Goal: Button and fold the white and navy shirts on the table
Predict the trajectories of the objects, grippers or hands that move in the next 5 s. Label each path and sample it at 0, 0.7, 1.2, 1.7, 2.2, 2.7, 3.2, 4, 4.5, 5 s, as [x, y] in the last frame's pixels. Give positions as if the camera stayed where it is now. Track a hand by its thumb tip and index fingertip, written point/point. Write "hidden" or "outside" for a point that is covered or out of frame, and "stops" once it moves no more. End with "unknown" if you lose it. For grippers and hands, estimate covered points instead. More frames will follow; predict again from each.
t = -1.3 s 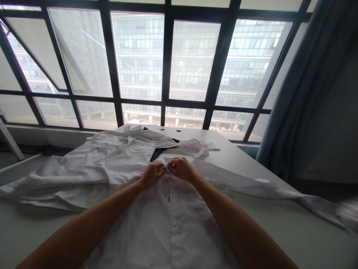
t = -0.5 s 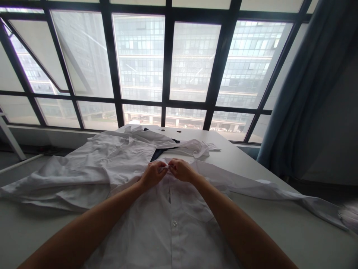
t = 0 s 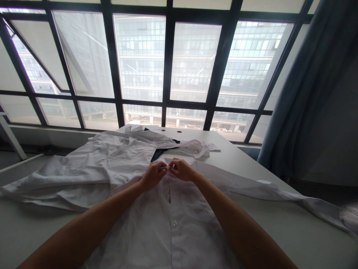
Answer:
white button-up shirt: [171, 221] [171, 221] [171, 222] [171, 220] [171, 213] [171, 193] [170, 207] [176, 214] stops
left hand: [166, 169]/[168, 169] [167, 171]/[168, 175] [166, 175]/[167, 177] [157, 169]/[161, 169] [160, 156]/[158, 153] [164, 145]/[166, 137] [158, 172]/[155, 165] [172, 175]/[172, 175] [171, 180]/[172, 182] unknown
right hand: [170, 169]/[169, 170] [172, 172]/[172, 173] [169, 175]/[169, 177] [183, 169]/[178, 170] [189, 155]/[187, 154] [184, 152]/[180, 145] [189, 172]/[191, 164] [175, 177]/[178, 178] [175, 184]/[177, 185] [174, 176]/[174, 179]

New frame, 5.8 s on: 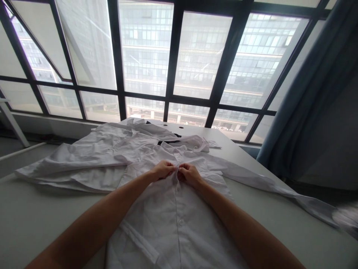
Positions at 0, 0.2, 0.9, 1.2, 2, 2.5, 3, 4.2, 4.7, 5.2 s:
white button-up shirt: [177, 203] [177, 203] [177, 204] [177, 204] [177, 204] [177, 204] [176, 200] [176, 198] [180, 207] [180, 225]
left hand: [179, 168]/[174, 172] [179, 167]/[174, 173] [180, 167]/[174, 171] [177, 167]/[174, 170] [180, 169]/[175, 173] [176, 168]/[175, 168] [173, 171]/[172, 163] [164, 191]/[160, 187] [134, 262]/[130, 245] [105, 255]/[119, 254]
right hand: [178, 168]/[178, 170] [175, 169]/[178, 170] [176, 170]/[176, 172] [176, 169]/[176, 172] [179, 169]/[180, 173] [179, 169]/[180, 172] [189, 169]/[193, 162] [193, 173]/[194, 169] [208, 182]/[207, 179] [205, 195]/[209, 185]

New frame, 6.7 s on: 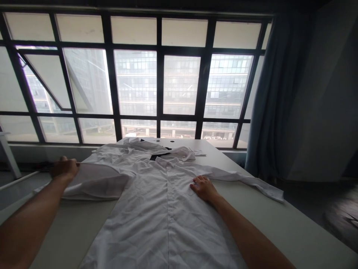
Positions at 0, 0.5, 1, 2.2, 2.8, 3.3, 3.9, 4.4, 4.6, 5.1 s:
white button-up shirt: [167, 203] [168, 211] [168, 209] [168, 213] [168, 205] [168, 199] [170, 198] [167, 198] [168, 207] [167, 209]
left hand: [105, 161]/[103, 161] [157, 203]/[165, 193] [139, 190]/[144, 177] [132, 178]/[136, 177] [146, 169]/[142, 171] [148, 158]/[145, 163] [147, 156]/[145, 160] [151, 160]/[147, 157] [155, 175]/[152, 168] [151, 184]/[150, 176]

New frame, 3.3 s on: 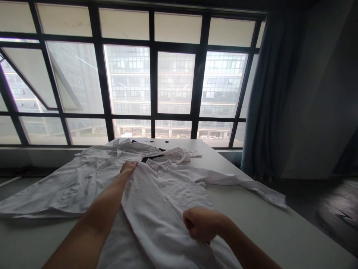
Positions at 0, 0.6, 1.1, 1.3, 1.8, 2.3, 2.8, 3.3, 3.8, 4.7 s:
white button-up shirt: [158, 211] [160, 209] [157, 209] [158, 221] [158, 222] [157, 215] [156, 224] [144, 237] [143, 233] [152, 229]
left hand: [138, 162]/[135, 167] [137, 159]/[134, 164] [141, 164]/[137, 161] [144, 182]/[141, 173] [139, 193]/[139, 182] [138, 192]/[138, 183] [127, 204]/[131, 196] [122, 191]/[126, 199] [112, 239]/[130, 214] [113, 236]/[127, 217]
right hand: [201, 238]/[190, 237] [157, 248]/[153, 215] [161, 224]/[158, 204] [176, 199]/[176, 186] [196, 183]/[198, 176] unknown

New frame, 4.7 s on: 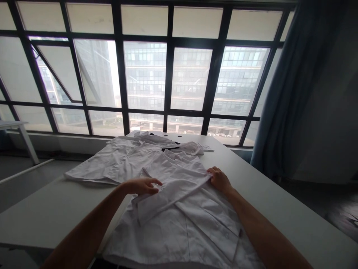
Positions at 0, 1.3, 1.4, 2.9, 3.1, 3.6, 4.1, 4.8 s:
white button-up shirt: [179, 198] [181, 198] [181, 199] [179, 194] [178, 191] [177, 191] [177, 186] [178, 175]
left hand: [158, 195]/[162, 187] [165, 191]/[169, 190] [172, 194]/[178, 189] [181, 195]/[185, 186] [179, 204]/[184, 188] [173, 181]/[175, 173] [162, 154]/[159, 154] [164, 138]/[161, 137]
right hand: [215, 177]/[207, 173] [211, 175]/[210, 172] [213, 175]/[210, 172] [189, 172]/[189, 167] [190, 167]/[192, 162] [192, 163]/[194, 159] [192, 160]/[194, 158] [195, 143]/[195, 140]

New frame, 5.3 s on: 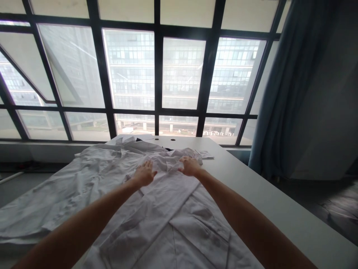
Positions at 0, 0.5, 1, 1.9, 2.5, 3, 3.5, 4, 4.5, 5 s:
white button-up shirt: [168, 200] [171, 207] [168, 213] [183, 223] [183, 226] [172, 224] [170, 225] [169, 224] [170, 228] outside
right hand: [178, 168]/[179, 160] [193, 207]/[193, 195] [214, 206]/[219, 196] [222, 213]/[218, 201] [213, 219]/[206, 202] [181, 244]/[177, 225] outside/[167, 233] [177, 254]/[175, 255] outside/[172, 257] outside

